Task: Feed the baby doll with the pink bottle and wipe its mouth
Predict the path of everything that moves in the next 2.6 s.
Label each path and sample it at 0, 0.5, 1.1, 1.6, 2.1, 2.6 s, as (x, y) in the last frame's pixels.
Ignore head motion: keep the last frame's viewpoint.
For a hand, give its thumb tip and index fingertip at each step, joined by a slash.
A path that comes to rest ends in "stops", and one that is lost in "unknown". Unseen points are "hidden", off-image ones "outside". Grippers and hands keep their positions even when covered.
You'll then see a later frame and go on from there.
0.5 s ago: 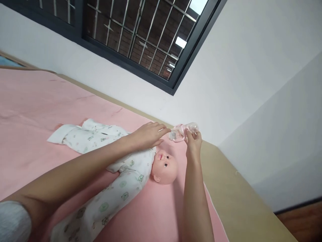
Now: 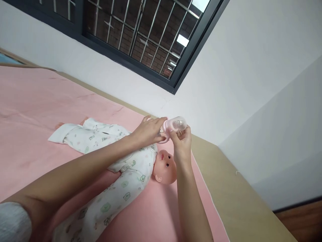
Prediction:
pink baby bottle: (166, 128) (163, 130) (163, 131) (163, 131) (156, 124) (147, 112)
clear bottle cap: (179, 124) (176, 130) (176, 131) (176, 131) (191, 129) (181, 151)
left hand: (164, 135)/(168, 120) (158, 136)/(164, 126) (157, 135)/(164, 127) (157, 134)/(165, 127) (150, 129)/(156, 118) (147, 120)/(145, 110)
right hand: (170, 127)/(177, 122) (166, 131)/(172, 126) (167, 132)/(172, 127) (167, 132)/(173, 128) (183, 129)/(188, 123) (180, 153)/(185, 147)

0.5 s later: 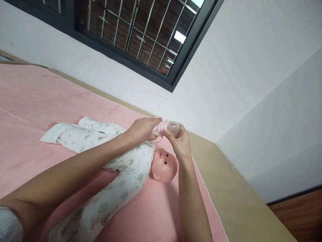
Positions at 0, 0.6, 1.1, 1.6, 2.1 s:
pink baby bottle: (160, 128) (160, 129) (160, 129) (153, 122) (144, 110)
clear bottle cap: (173, 128) (173, 129) (174, 129) (188, 127) (179, 149)
left hand: (156, 134)/(161, 124) (154, 133)/(161, 125) (155, 133)/(162, 125) (147, 128)/(153, 116) (144, 118)/(142, 108)
right hand: (163, 129)/(169, 124) (164, 130)/(169, 125) (165, 131)/(170, 126) (180, 127)/(185, 121) (178, 150)/(183, 145)

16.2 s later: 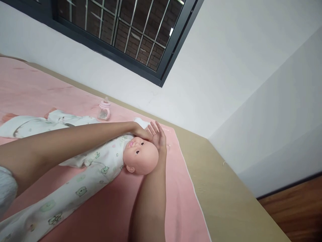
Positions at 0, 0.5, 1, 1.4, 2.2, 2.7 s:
white tissue: (141, 122) (141, 122) (141, 122) (141, 122) (146, 127) (139, 124)
baby doll in white pajamas: (94, 152) (98, 155) (98, 145) stops
left hand: (152, 143)/(147, 145) (154, 145)/(148, 152) (145, 115)/(143, 121) (135, 112)/(134, 119) (133, 120)/(137, 114) (136, 121)/(139, 121)
right hand: (159, 126)/(155, 122) (160, 130)/(158, 128) (147, 132)/(145, 129) (146, 130)/(143, 127) (146, 121)/(150, 117) (143, 110)/(148, 106)

